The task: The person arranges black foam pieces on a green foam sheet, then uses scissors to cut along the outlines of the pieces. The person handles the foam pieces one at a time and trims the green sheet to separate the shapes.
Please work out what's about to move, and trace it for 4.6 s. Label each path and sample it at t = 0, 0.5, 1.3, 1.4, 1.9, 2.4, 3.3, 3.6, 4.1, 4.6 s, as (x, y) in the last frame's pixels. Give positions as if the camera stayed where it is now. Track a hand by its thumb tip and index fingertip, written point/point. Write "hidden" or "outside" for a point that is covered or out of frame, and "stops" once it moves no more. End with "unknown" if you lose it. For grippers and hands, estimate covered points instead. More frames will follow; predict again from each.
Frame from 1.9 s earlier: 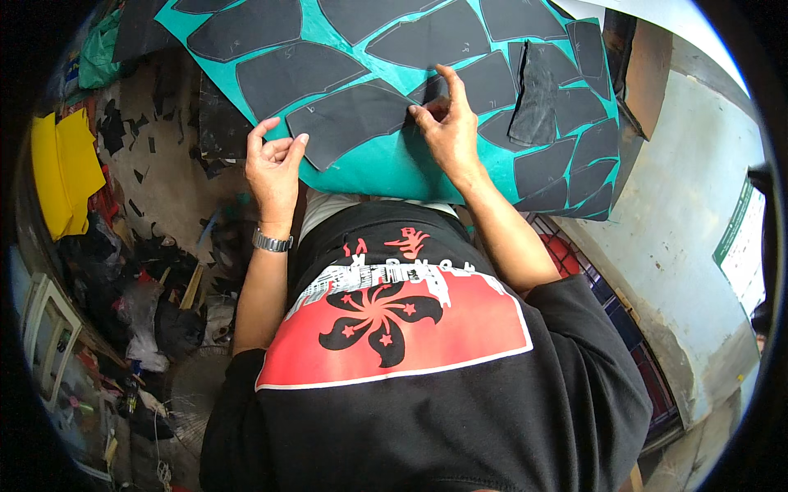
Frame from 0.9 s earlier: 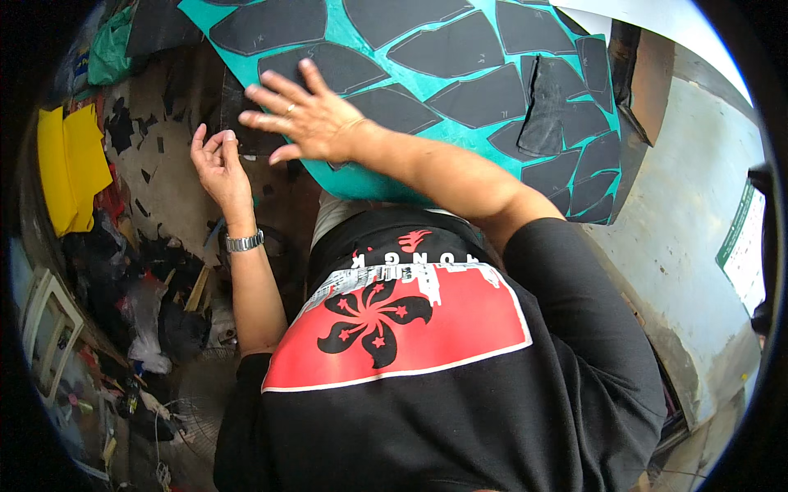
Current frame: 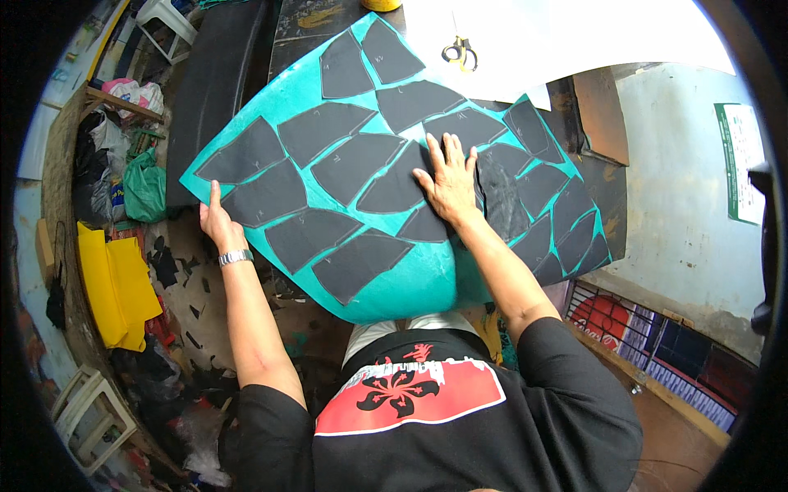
large green foam sheet: (394, 172) (400, 173) (400, 179) (400, 179) (400, 179) (416, 195) (413, 198) (418, 199) (441, 197) (434, 186)
left hand: (216, 180)/(212, 181) (344, 100)/(323, 65) (361, 138)/(352, 116) (363, 142)/(353, 115) (377, 147)/(361, 110) (370, 145)/(349, 108) (297, 78)/(270, 58) (280, 78)/(265, 70) (257, 102)/(244, 102) (342, 125)/(319, 100)

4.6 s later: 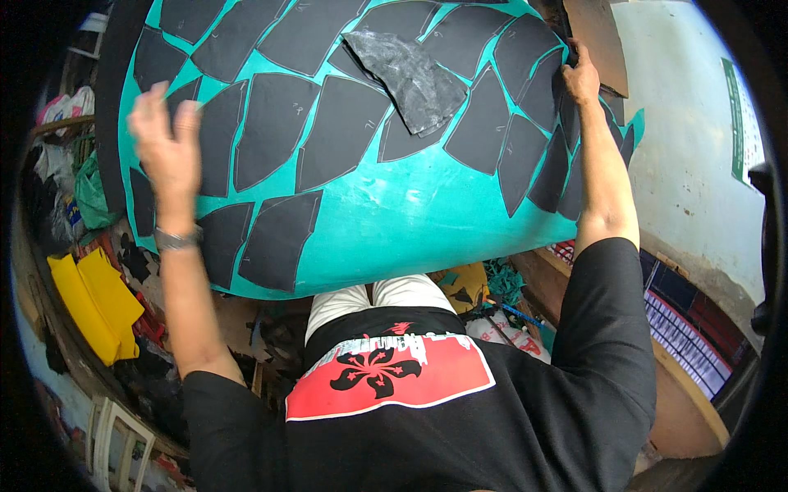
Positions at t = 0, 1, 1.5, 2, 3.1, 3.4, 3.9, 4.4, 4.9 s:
black foam piece marked 10: hidden hidden hidden hidden (366, 227) (372, 238) (424, 283) (410, 215) (398, 199)
left hand: (197, 105)/(165, 86) (377, 163)/(365, 111) (427, 133)/(417, 92) (414, 123)/(403, 83) (331, 247)/(305, 229) (343, 274)/(316, 242) (302, 276)/(334, 227) (371, 220)/(333, 183) (361, 204)/(318, 170)
right hand: (564, 63)/(571, 37) (416, 91)/(413, 51) (453, 64)/(468, 25) (586, 147)/(577, 107) (390, 201)/(378, 128) (406, 210)/(389, 141) (455, 270)/(450, 201) (455, 204)/(472, 140) (444, 179)/(473, 129)

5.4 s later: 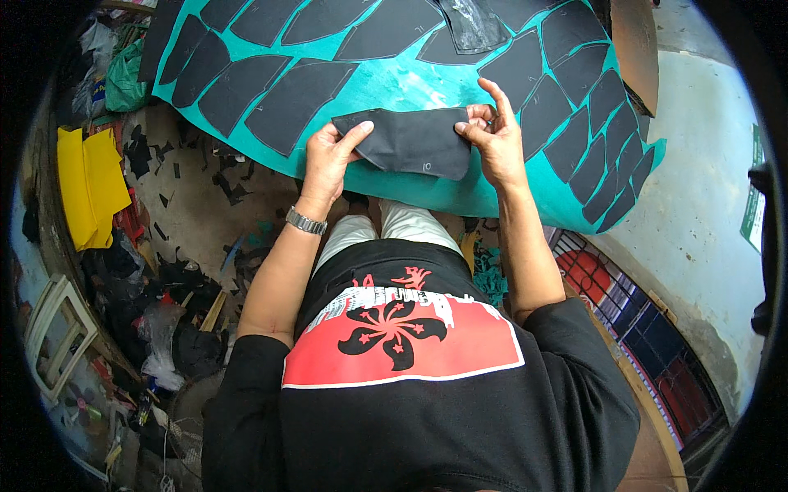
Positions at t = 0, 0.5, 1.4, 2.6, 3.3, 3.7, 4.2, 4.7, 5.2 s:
large green foam sheet: (400, 57) (400, 57) (400, 57) (400, 57) (400, 57) (400, 57) (400, 57) (409, 49) (405, 41)
black foam piece marked 10: (409, 140) (384, 153) (363, 120) (359, 112) (353, 117) (343, 126) (329, 130) (331, 65) (331, 65)
left hand: (368, 125)/(368, 121) (340, 144)/(345, 142) (318, 148)/(319, 146) (326, 137)/(323, 136) (326, 139)/(322, 141) (322, 138)/(320, 143) (279, 159)/(266, 156) (323, 154)/(308, 133) (315, 149)/(299, 133)
right hand: (457, 128)/(479, 81) (434, 149)/(453, 90) (389, 72)/(403, 18) (390, 64)/(380, 14) (363, 71)/(352, 25) (325, 88)/(329, 37) (303, 99)/(305, 45) (269, 145)/(259, 91) (253, 150)/(238, 100)

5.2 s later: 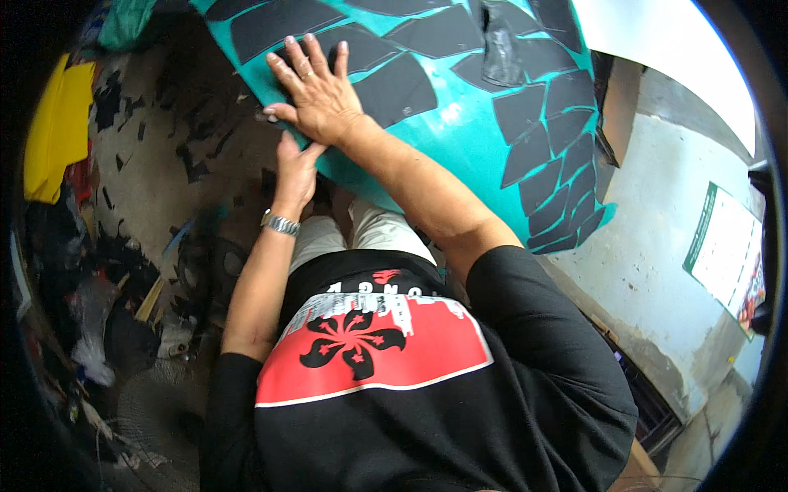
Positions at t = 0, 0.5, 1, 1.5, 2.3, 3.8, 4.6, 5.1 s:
pointed black foam piece: hidden hidden hidden hidden hidden (452, 133) (383, 128) (381, 146)
stack of glue-coated black pieces: (501, 47) (502, 33) (500, 29) (512, 33) (503, 35) (507, 57) stops
left hand: (329, 133)/(313, 113) (320, 117)/(302, 103) (317, 70)/(279, 35) (416, 120)/(414, 74) (472, 54)/(485, 45) (435, 119)/(441, 109) (384, 132)/(375, 107) (373, 141)/(366, 113)
right hand: (265, 116)/(270, 57) (474, 49)/(521, 25) (495, 50)/(514, 24) (486, 54)/(492, 20) (485, 66)/(514, 38) (483, 140)/(472, 93) (473, 103)/(498, 68) (467, 85)/(461, 47)

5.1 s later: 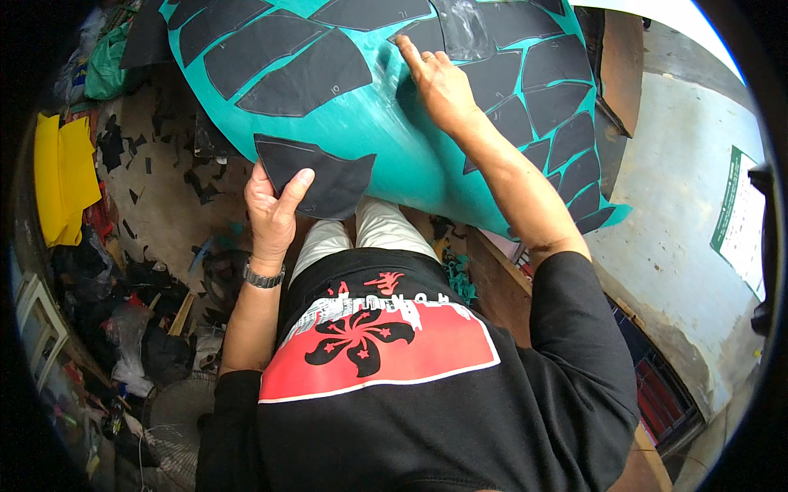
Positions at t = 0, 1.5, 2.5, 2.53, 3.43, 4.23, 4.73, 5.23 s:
pointed black foam piece: (315, 176) (409, 99) (401, 107) stops
left hand: (304, 173)/(295, 146) (384, 65)/(364, 33) (372, 65)/(360, 40) (373, 65)/(360, 40) (379, 63)/(372, 35) (374, 70)/(372, 44) (387, 136)/(410, 104) (378, 114)/(393, 89)
right hand: (423, 75)/(403, 36) (445, 117)/(485, 92) (437, 129)/(479, 104) (437, 129)/(478, 105) (434, 125)/(486, 104) (442, 127)/(486, 88) (441, 123)/(481, 86) (412, 160)/(421, 113)

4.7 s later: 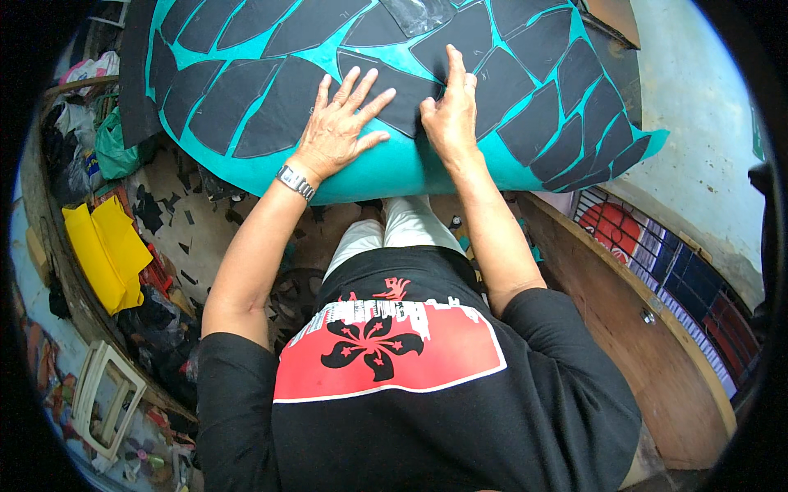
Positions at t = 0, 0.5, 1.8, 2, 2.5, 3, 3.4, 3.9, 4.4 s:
left hand: (384, 129)/(393, 90) (365, 111)/(371, 82) (378, 120)/(377, 76) (382, 125)/(385, 84) (375, 101)/(375, 85) (360, 116)/(364, 103) (309, 60)/(301, 36) (310, 55)/(287, 32) (320, 53)/(294, 29)
right hand: (432, 98)/(456, 46) (416, 143)/(401, 96) (413, 140)/(393, 101) (416, 133)/(388, 104) (417, 89)/(419, 43) (411, 130)/(388, 89) (318, 52)/(322, 8) (375, 38)/outside (337, 80)/(346, 34)

